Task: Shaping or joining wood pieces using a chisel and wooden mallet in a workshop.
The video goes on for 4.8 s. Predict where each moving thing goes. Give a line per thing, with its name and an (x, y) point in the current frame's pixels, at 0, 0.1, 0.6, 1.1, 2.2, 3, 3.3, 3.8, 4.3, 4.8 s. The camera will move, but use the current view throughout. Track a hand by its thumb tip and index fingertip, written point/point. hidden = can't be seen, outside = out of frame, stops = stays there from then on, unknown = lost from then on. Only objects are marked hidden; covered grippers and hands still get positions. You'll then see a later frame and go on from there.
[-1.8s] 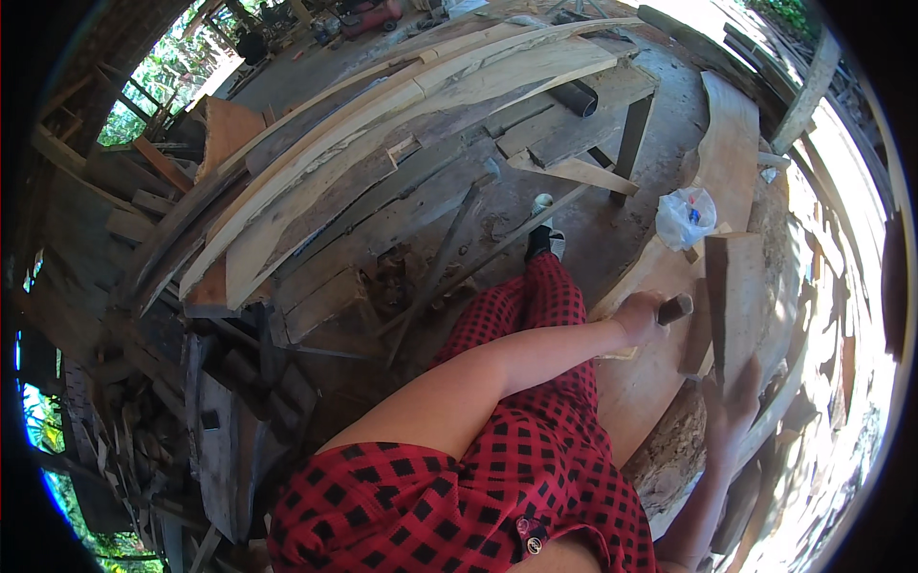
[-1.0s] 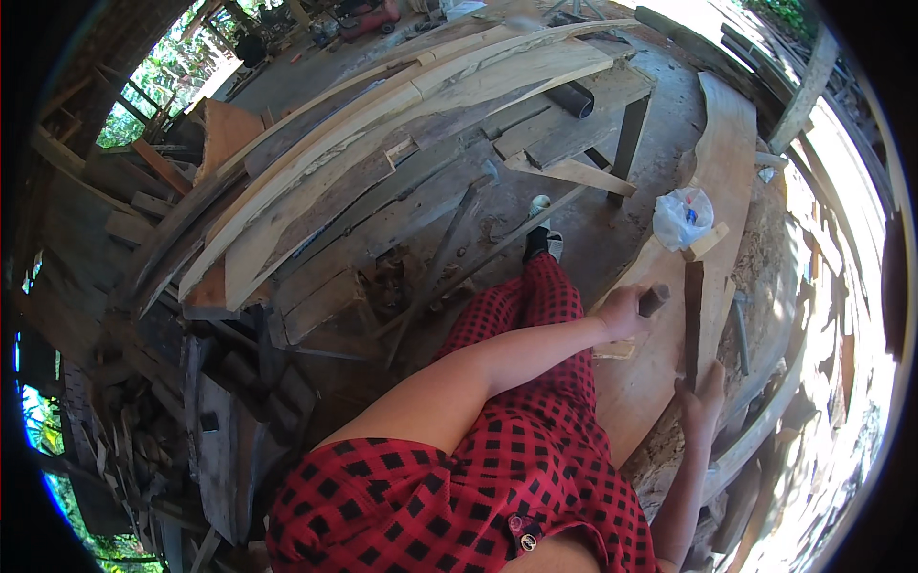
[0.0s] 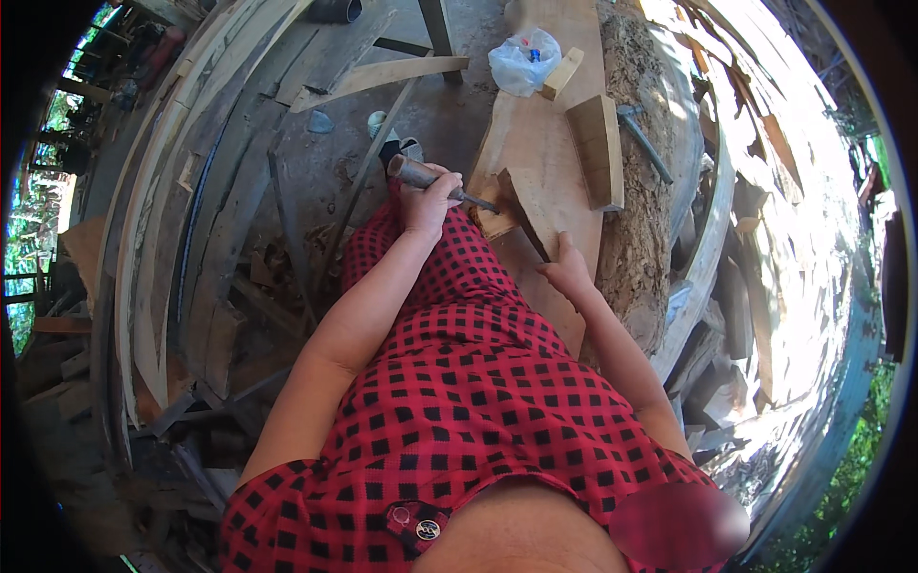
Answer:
wood-handled chisel: (438, 185) (437, 181) (471, 177) hidden (442, 188) (432, 186) (440, 187) (454, 175) (471, 173) (477, 177)
wedge-shaped wooden mallet with small holes: (529, 218) (531, 216) (507, 118) (500, 160) (538, 182) (539, 214) (538, 213) (524, 142) (463, 109) (485, 140)
left hand: (456, 173)/(451, 176) (457, 173)/(451, 176) (493, 177)/(480, 174) (502, 176)/(488, 168) (460, 177)/(449, 179) (446, 172)/(437, 174) (456, 177)/(449, 180) (476, 173)/(466, 179) (490, 178)/(479, 171) (498, 181)/(484, 170)
right hand: (542, 264)/(560, 244) (542, 263)/(561, 243) (554, 204)/(570, 146) (568, 210)/(568, 154) (553, 238)/(568, 212) (541, 260)/(557, 247) (540, 260)/(557, 247) (536, 218)/(555, 179) (545, 195)/(541, 119) (564, 203)/(558, 129)

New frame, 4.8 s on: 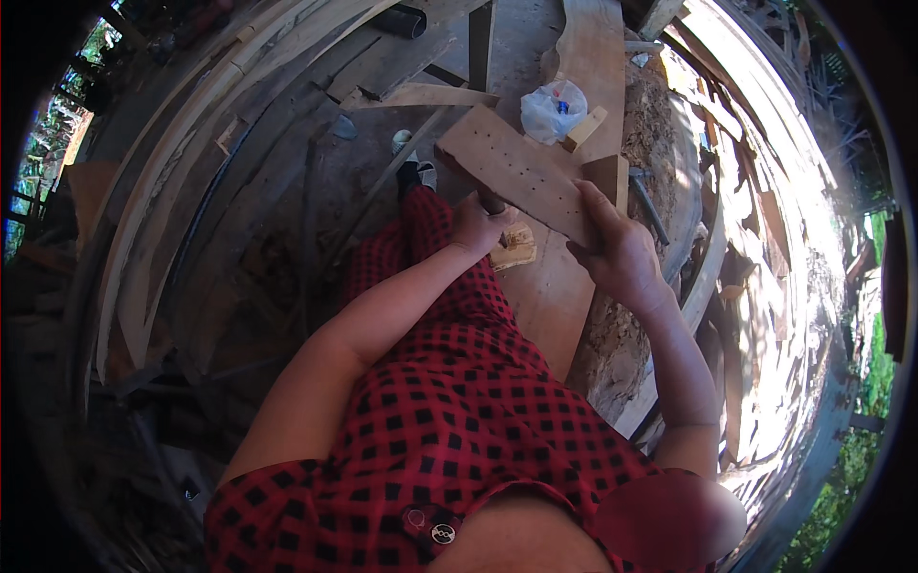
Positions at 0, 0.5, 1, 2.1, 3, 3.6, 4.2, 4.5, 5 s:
wood-handled chisel: (493, 209) (490, 208) (486, 206) (433, 217) (482, 210) (483, 208) (484, 206) (484, 208) (494, 209)
wedge-shaped wooden mallet with small holes: (521, 175) (519, 195) (515, 160) (524, 240) (494, 166) (507, 180) (502, 138) (509, 162) (504, 155)
left hand: (512, 216)/(500, 204) (514, 210)/(500, 199) (508, 212)/(497, 201) (453, 207)/(445, 212) (505, 211)/(499, 202) (506, 210)/(496, 208) (505, 212)/(495, 212) (506, 217)/(496, 211) (510, 218)/(500, 200)
right hand: (579, 242)/(585, 177) (578, 248)/(578, 188) (568, 241)/(576, 178) (531, 292)/(551, 260) (573, 227)/(562, 162) (569, 231)/(563, 166) (568, 223)/(569, 152) (577, 230)/(571, 167) (582, 228)/(573, 164)

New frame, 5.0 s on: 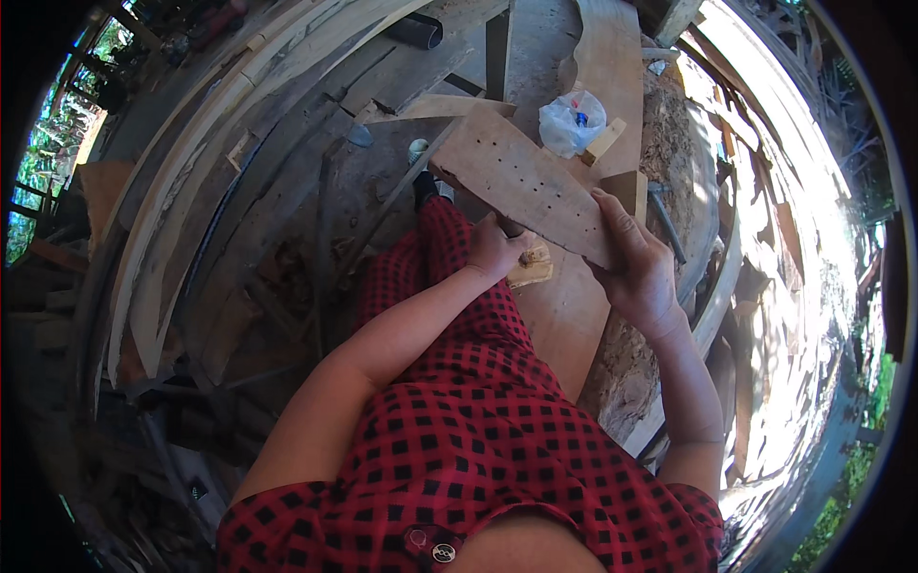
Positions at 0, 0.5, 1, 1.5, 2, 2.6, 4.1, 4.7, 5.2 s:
wood-handled chisel: (512, 229) (512, 233) (499, 225) (448, 221) (512, 221) (547, 227) (559, 242) (559, 246) (562, 309)
wedge-shaped wooden mallet with small holes: (525, 182) (530, 208) (546, 196) (547, 253) (582, 261) (598, 201) (635, 238) (615, 254) (564, 267)
left hand: (528, 238)/(519, 219) (531, 238)/(520, 226) (520, 237)/(509, 232) (459, 210)/(453, 212) (521, 246)/(522, 229) (545, 252)/(550, 237) (558, 266)/(563, 242) (556, 268)/(562, 246) (555, 312)/(567, 297)
right hand: (602, 258)/(595, 194) (605, 256)/(598, 195) (586, 271)/(592, 218) (551, 300)/(563, 282) (578, 304)/(582, 293) (613, 283)/(647, 235) (621, 321)/(658, 277) (609, 324)/(638, 288) (570, 320)/(588, 301)

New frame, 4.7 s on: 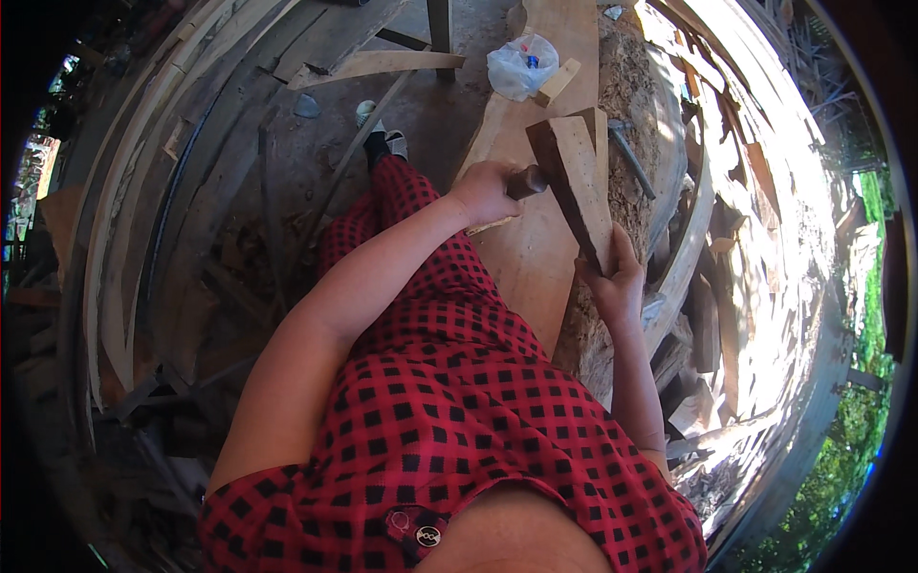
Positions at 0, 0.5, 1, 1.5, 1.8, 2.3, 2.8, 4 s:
wood-handled chisel: (516, 186) (527, 252) (469, 163) (496, 166) (504, 171) (509, 170) (510, 175) (515, 223)
wedge-shaped wooden mallet with small holes: (577, 189) (526, 210) (553, 213) (584, 155) (550, 154) (566, 138) (561, 162) (506, 270)
left hand: (515, 210)/(519, 186) (520, 256)/(530, 239) (484, 186)/(481, 170) (497, 190)/(498, 176) (510, 193)/(505, 176) (511, 197)/(506, 182) (513, 200)/(506, 182) (511, 232)/(510, 218)
right hand: (578, 263)/(605, 223) (538, 264)/(556, 244) (550, 266)/(560, 250) (577, 237)/(611, 198) (589, 231)/(608, 173) (587, 231)/(616, 171) (583, 241)/(618, 189) (506, 268)/(521, 197)

